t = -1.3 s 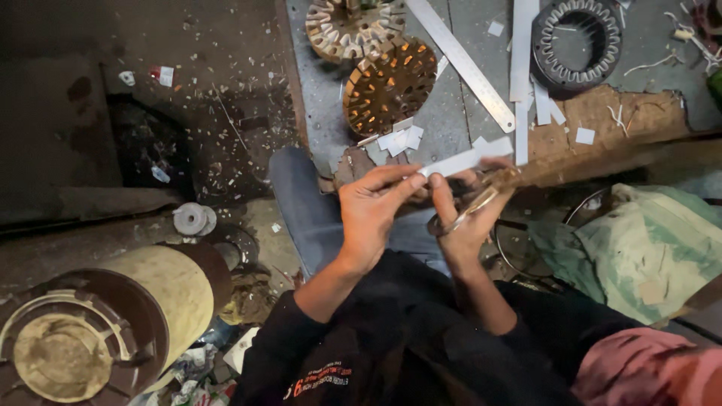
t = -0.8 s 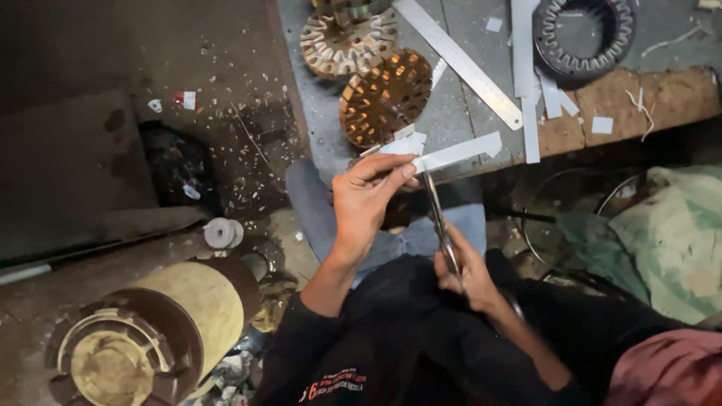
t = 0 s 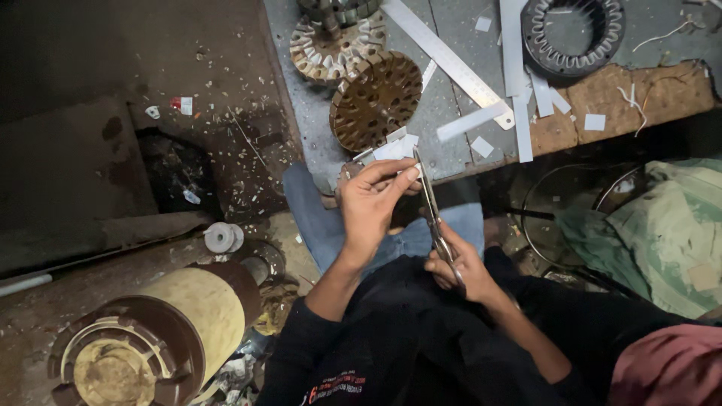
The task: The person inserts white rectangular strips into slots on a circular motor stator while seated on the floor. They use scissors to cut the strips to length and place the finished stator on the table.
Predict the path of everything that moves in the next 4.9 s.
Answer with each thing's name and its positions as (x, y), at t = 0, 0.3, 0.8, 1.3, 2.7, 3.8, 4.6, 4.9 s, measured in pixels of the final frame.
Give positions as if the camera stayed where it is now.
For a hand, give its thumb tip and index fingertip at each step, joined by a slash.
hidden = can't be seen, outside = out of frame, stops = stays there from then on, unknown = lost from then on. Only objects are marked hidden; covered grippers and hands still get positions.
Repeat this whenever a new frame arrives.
large metal scissors: (434, 220) (494, 162) (441, 173) (415, 203) (559, 175) (442, 223) (437, 219) (513, 123)
white insulation strip: (472, 121) (472, 121) (472, 121) hidden (470, 184) (446, 156) (465, 94) (465, 94)
left hand: (411, 173)/(411, 160) (402, 162)/(397, 147) (395, 183)/(396, 169) (410, 204)/(413, 192) (426, 204)/(434, 188) (407, 171)/(409, 158) (415, 169)/(415, 158) (399, 158)/(399, 143)
right hand: (427, 268)/(429, 216) (470, 188)/(502, 144) (473, 177)/(464, 147) (448, 196)/(443, 178) (455, 193)/(511, 169) (438, 287)/(443, 222) (429, 262)/(431, 211) (489, 155)/(522, 115)

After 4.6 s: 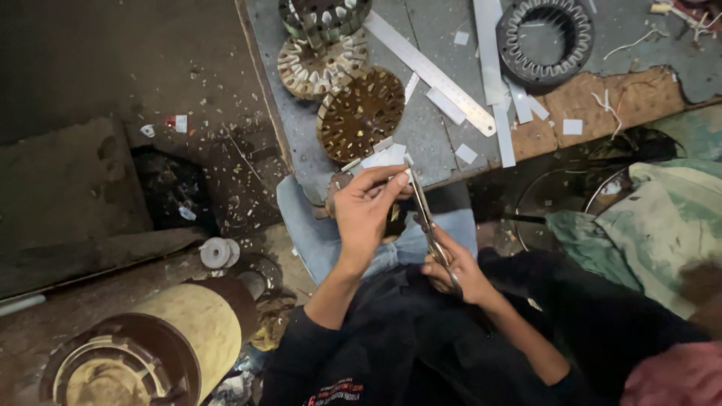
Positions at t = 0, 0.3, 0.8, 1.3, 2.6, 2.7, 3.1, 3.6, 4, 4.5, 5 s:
large metal scissors: (428, 226) (494, 131) (492, 83) (510, 142) (522, 168) (522, 167) (520, 179) (436, 241) (434, 235) (430, 232) (500, 154)
white insulation strip: (447, 106) (447, 106) (446, 154) (446, 198) (436, 190) (436, 190) (433, 189) (404, 165) (426, 182) (428, 175) (434, 98)
left hand: (403, 178)/(403, 167) (386, 168)/(386, 153) (402, 191)/(411, 177) (424, 197)/(438, 189) (408, 207)/(416, 189) (408, 208)/(417, 193) (412, 212)/(407, 174) (385, 178)/(384, 163) (404, 194)/(406, 181) (405, 187)/(407, 176) (386, 175)/(386, 159)
right hand: (422, 269)/(422, 218) (474, 162)/(503, 122) (465, 110)/(504, 64) (445, 193)/(476, 134) (431, 192)/(480, 164) (429, 195)/(480, 164) (426, 195)/(481, 168) (425, 285)/(441, 224) (440, 289)/(434, 230) (424, 281)/(426, 229) (466, 178)/(506, 140)

